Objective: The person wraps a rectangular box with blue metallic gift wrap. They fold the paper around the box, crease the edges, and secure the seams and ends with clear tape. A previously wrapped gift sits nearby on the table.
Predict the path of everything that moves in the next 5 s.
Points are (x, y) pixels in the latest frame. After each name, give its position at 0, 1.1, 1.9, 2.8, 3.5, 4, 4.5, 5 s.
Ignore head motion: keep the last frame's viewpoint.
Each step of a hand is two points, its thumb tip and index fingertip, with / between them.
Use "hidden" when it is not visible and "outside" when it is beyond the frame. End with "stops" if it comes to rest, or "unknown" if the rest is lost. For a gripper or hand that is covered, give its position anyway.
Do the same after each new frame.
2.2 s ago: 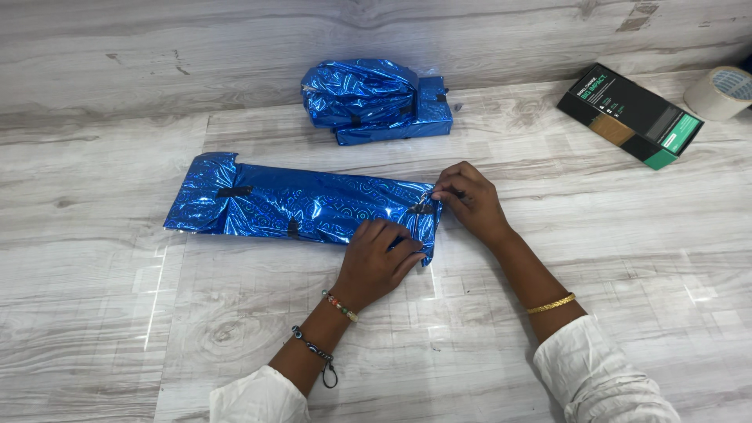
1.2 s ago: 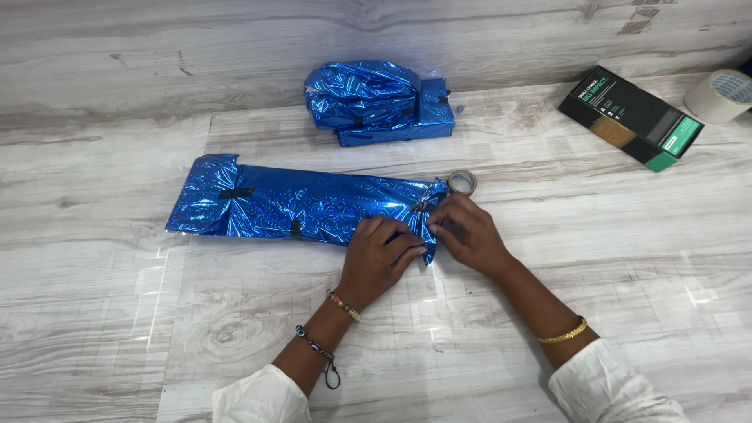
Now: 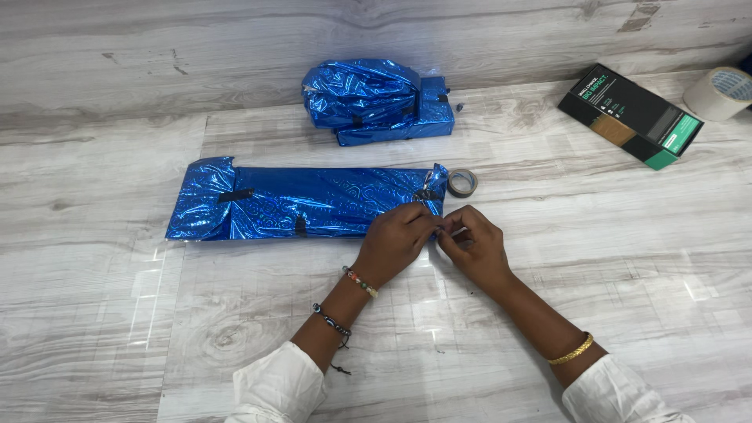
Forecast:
left hand: (436, 227)/(441, 224) (431, 221)/(430, 212) (434, 238)/(434, 223) stops

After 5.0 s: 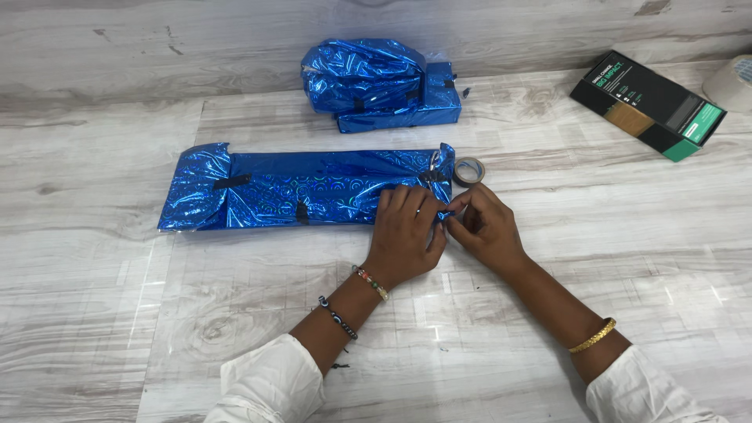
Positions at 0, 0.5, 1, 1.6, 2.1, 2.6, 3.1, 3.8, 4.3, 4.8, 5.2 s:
left hand: (441, 226)/(439, 208) (440, 218)/(439, 206) (441, 217)/(438, 205) (439, 211)/(441, 203) (436, 214)/(442, 203) (442, 205)/(446, 196) (431, 207)/(445, 192) (437, 208)/(439, 199) (436, 222)/(437, 200) (433, 231)/(435, 205) (430, 232)/(437, 206)
right hand: (448, 221)/(453, 207) (446, 222)/(456, 210) (444, 220)/(455, 210) (447, 219)/(455, 210) (453, 214)/(453, 208) (447, 213)/(453, 198) (445, 207)/(454, 206) (446, 207)/(452, 203) (446, 213)/(446, 206) (454, 169)/(446, 153) (445, 165)/(440, 164)

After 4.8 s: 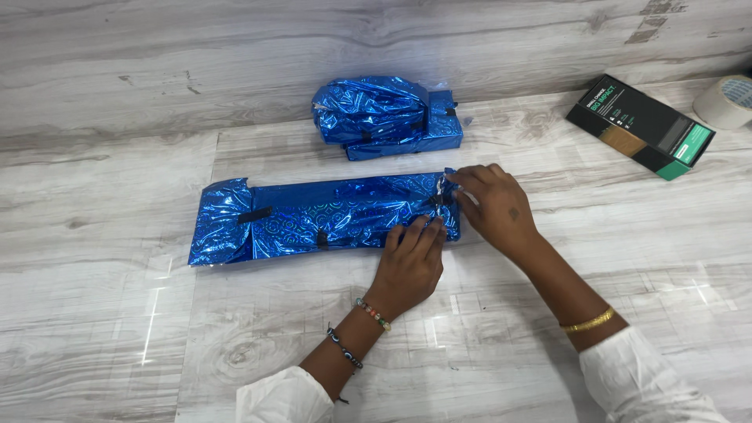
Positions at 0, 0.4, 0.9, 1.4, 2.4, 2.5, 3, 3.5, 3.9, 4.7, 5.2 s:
long box wrapped in blue metallic paper: (325, 215) (325, 216) (324, 215) (327, 215) (333, 216) (334, 218) (384, 235) (394, 212) (398, 206) (377, 207) (339, 202)
small roll of black tape: (471, 196) (471, 196) (471, 196) (471, 196) (471, 196) (471, 196) (471, 196) (471, 196) (471, 196) (542, 212) (457, 232)
left hand: (440, 254)/(441, 229) (437, 255)/(442, 230) (435, 254)/(440, 232) (430, 250)/(443, 229) (271, 264)/(242, 200) (269, 266)/(242, 204) (329, 284)/(298, 228) (321, 206)/(297, 191) (317, 165)/(296, 191) (396, 241)/(405, 192) (423, 243)/(429, 211)
right hand: (457, 195)/(450, 181) (449, 190)/(444, 189) (444, 197)/(431, 173) (442, 192)/(435, 171) (394, 255)/(406, 180) (395, 256)/(405, 181) (469, 267)/(464, 195) (474, 174)/(476, 162) (463, 144)/(475, 158) (527, 217)/(525, 208) (448, 241)/(441, 230)

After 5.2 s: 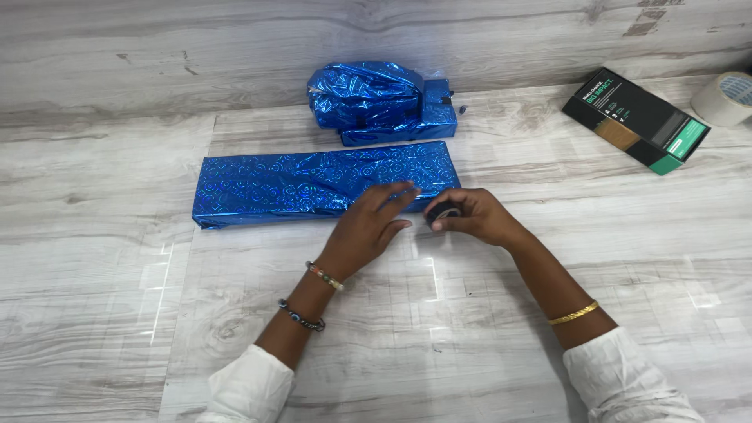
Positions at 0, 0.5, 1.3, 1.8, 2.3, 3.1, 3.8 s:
small roll of black tape: (444, 215) (427, 230) (425, 231) (422, 225) (424, 217) (416, 221) (416, 221)
left hand: (410, 225)/(416, 193) (412, 230)/(411, 219) (411, 231)/(407, 222) (404, 227)/(402, 220) (401, 228)/(399, 226) (401, 225)/(385, 195) (397, 225)/(378, 213)
right hand: (436, 225)/(430, 214) (418, 232)/(412, 224) (418, 236)/(411, 227) (413, 253)/(407, 219) (407, 233)/(416, 211) (402, 235)/(405, 213) (405, 235)/(404, 216)

